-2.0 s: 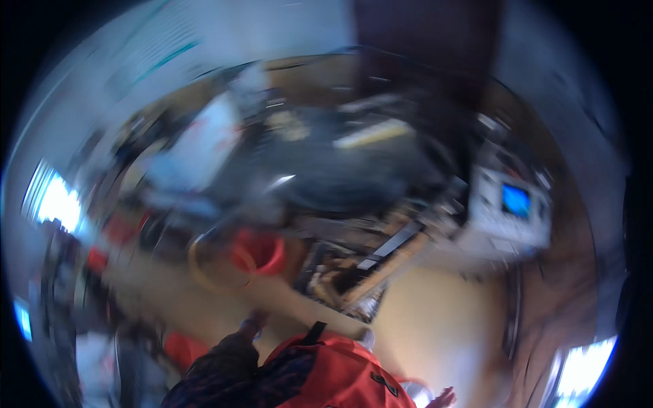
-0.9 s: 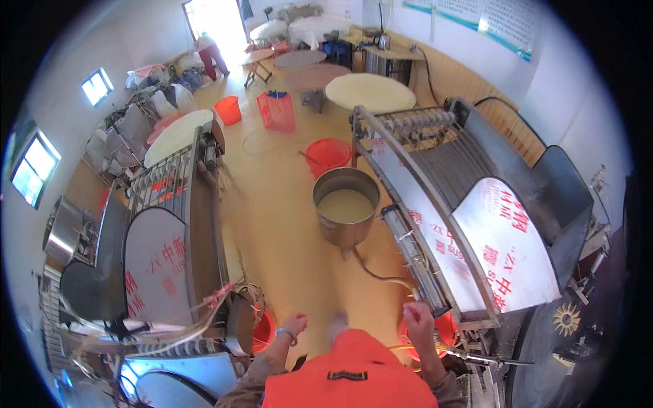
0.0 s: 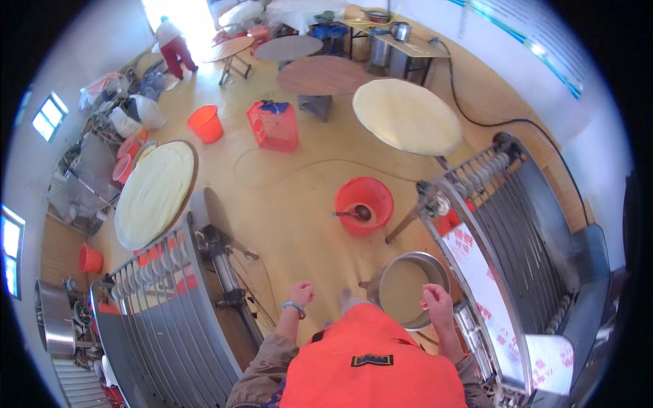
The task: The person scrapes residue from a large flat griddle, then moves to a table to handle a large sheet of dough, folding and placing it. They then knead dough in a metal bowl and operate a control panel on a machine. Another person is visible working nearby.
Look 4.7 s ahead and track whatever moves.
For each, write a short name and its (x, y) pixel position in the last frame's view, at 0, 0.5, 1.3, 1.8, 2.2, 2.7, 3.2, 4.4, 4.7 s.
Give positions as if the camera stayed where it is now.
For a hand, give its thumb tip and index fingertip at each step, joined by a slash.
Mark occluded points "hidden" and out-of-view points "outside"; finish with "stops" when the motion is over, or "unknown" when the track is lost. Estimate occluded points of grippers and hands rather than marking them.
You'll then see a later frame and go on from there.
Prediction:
large round pale yellow dough sheet: (407, 116) (407, 116) (407, 116) (407, 116) (401, 111) (398, 97) (402, 88) (398, 108) (398, 108)
left hand: (312, 285)/(312, 285) (269, 208)/(269, 209) (270, 139)/(270, 139) (316, 114)/(315, 115) (340, 113)/(339, 115) (358, 98)/(358, 103) (379, 62)/(381, 64) (358, 109)/(355, 108) (359, 109)/(356, 110)
right hand: (426, 292)/(424, 289) (365, 173)/(364, 173) (369, 155)/(369, 159) (396, 155)/(394, 164) (393, 156)/(392, 160) (407, 128)/(410, 134) (440, 102)/(443, 106) (407, 161)/(406, 162) (404, 161)/(403, 162)

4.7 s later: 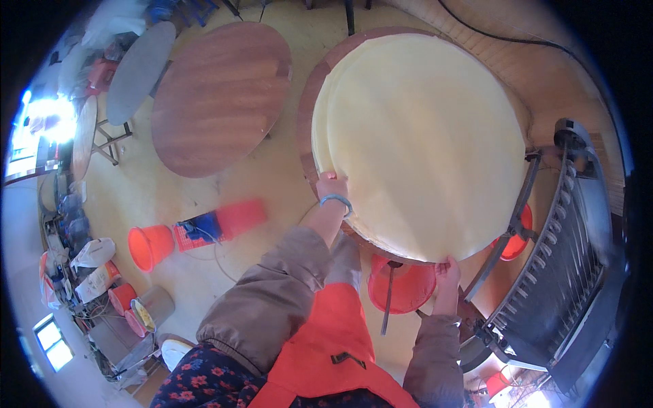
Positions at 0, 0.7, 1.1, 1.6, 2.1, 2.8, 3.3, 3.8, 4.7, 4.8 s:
large round pale yellow dough sheet: (424, 147) (425, 145) (435, 143) (462, 132) (438, 138) (426, 137) (427, 137) (441, 131) (466, 131) (450, 137)
left hand: (344, 178)/(338, 177) (354, 175)/(345, 174) (372, 173)/(363, 172) (453, 137)/(440, 109) (357, 162)/(348, 147) (343, 156)/(332, 150) (353, 150)/(342, 150) (388, 122)/(378, 115) (372, 114)/(363, 96) (351, 147)/(343, 136)
right hand: (450, 255)/(449, 255) (450, 256)/(448, 257) (447, 256)/(440, 258) (473, 260)/(468, 253) (451, 256)/(454, 251) (440, 246)/(441, 245) (436, 247)/(436, 246) (463, 257)/(450, 241) (502, 262)/(509, 253) (464, 260)/(470, 252)

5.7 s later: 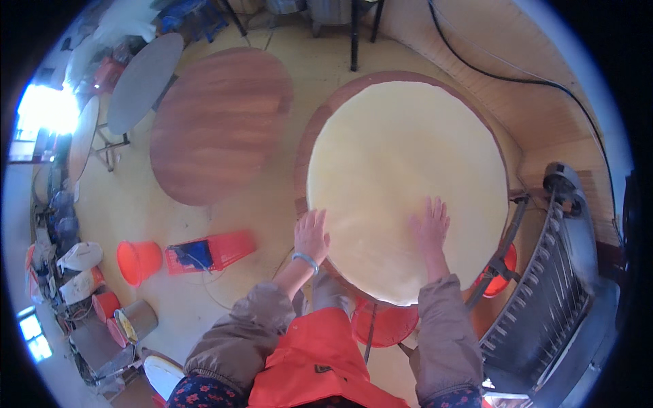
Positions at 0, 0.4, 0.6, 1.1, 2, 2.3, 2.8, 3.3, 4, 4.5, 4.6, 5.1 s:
large round pale yellow dough sheet: (163, 376) (163, 376) (163, 376) (163, 376) (166, 405) (160, 407) (172, 400) (183, 387) (194, 382) stops
left hand: (322, 234)/(319, 213) (264, 306)/(255, 292) (252, 339)/(245, 334) (233, 372)/(235, 370) (225, 395)/(224, 392) (212, 407)/(214, 405) (213, 396)/(215, 394) (220, 386)/(224, 385) (198, 369)/(199, 373) (189, 357)/(193, 360) (185, 360)/(190, 363) (149, 361)/(152, 362)
right hand: (414, 219)/(430, 201) (413, 211)/(425, 193) (419, 206)/(428, 190) (293, 271)/(298, 260) (153, 281)/(154, 281) (145, 319)/(148, 316) (166, 359)/(170, 358) (169, 347)/(172, 346) (140, 271)/(141, 271) (110, 276)/(111, 275) (105, 276)/(107, 274) (102, 282)/(102, 282)

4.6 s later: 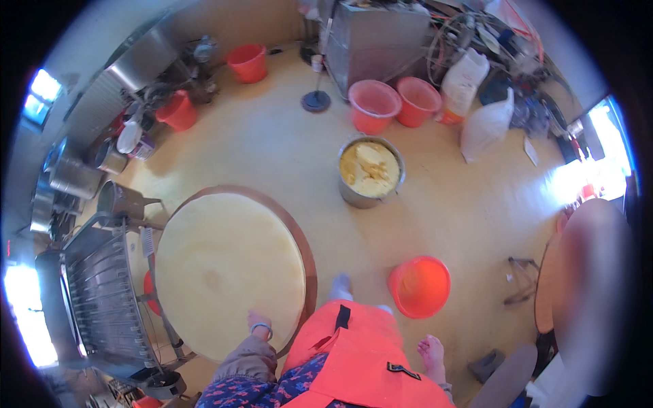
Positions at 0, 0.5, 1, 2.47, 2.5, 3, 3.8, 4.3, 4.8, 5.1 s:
steel pot of yellow dough: (369, 171) (369, 171) (369, 171) (371, 174) (370, 174) (349, 182) (323, 166) (311, 160) (269, 119) (256, 109)
left hand: (265, 314)/(258, 311) (287, 244)/(283, 242) (292, 176)/(291, 177) (270, 109)/(272, 110) (271, 108)/(273, 108) (269, 101)/(271, 102) (217, 99)/(219, 99) (200, 93)/(202, 93) stops
right hand: (429, 338)/(427, 339) (440, 253)/(442, 257) (427, 178)/(421, 182) (361, 149)/(361, 156) (362, 151)/(361, 157) (322, 162)/(319, 170) (299, 149)/(296, 158) (294, 150)/(294, 160) (261, 113)/(255, 117) (242, 101)/(242, 108)

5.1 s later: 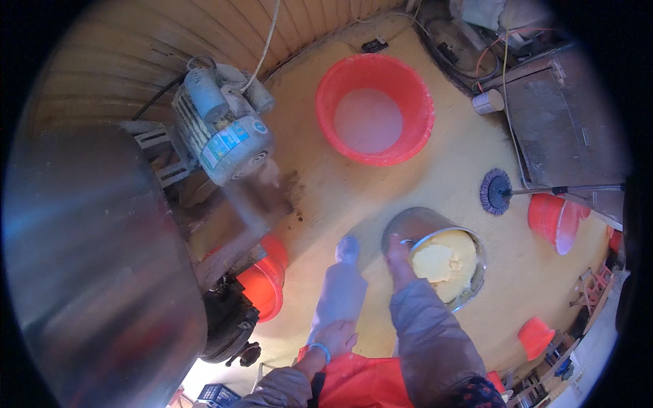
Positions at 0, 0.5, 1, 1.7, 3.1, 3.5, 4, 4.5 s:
steel pot of yellow dough: (438, 259) (423, 263) (420, 258) (378, 232) (369, 246) stops
left hand: (357, 335)/(352, 325) (360, 305)/(357, 300) (361, 239)/(367, 252) (299, 258)/(308, 262) (312, 402)/(315, 401) (308, 407)/(310, 407) outside outside
right hand: (395, 234)/(396, 243) (457, 257)/(453, 254) (478, 267)/(470, 272) (438, 193)/(432, 199) (479, 309)/(473, 315) (429, 388)/(424, 385) unknown

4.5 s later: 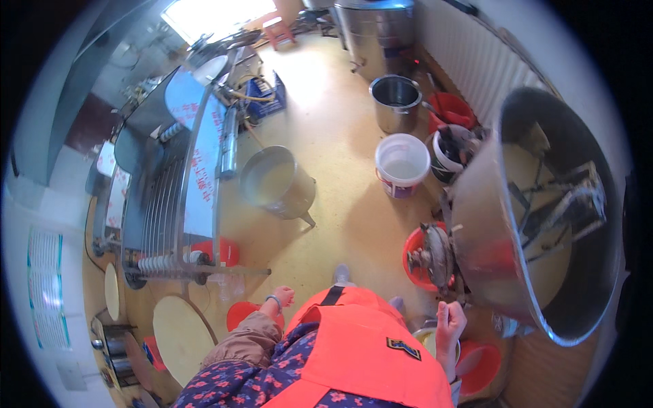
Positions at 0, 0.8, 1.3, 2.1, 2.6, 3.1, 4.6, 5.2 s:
red plastic bucket: (424, 256) (424, 256) (424, 256) (424, 256) (424, 256) (424, 256) (408, 252) (409, 253)
left hand: (293, 291)/(294, 292) (276, 279)/(276, 279) (276, 220)/(277, 220) (292, 161)/(294, 163) (322, 173)/(324, 176) (399, 244)/(396, 242) (382, 254)/(382, 249) (382, 254)/(381, 250)
right hand: (443, 303)/(444, 317) (403, 258)/(404, 273) (401, 219)/(401, 234) (361, 261)/(354, 274) (372, 272)/(363, 283) (389, 296)/(380, 305) (422, 267)/(424, 267) (422, 260)/(422, 260)

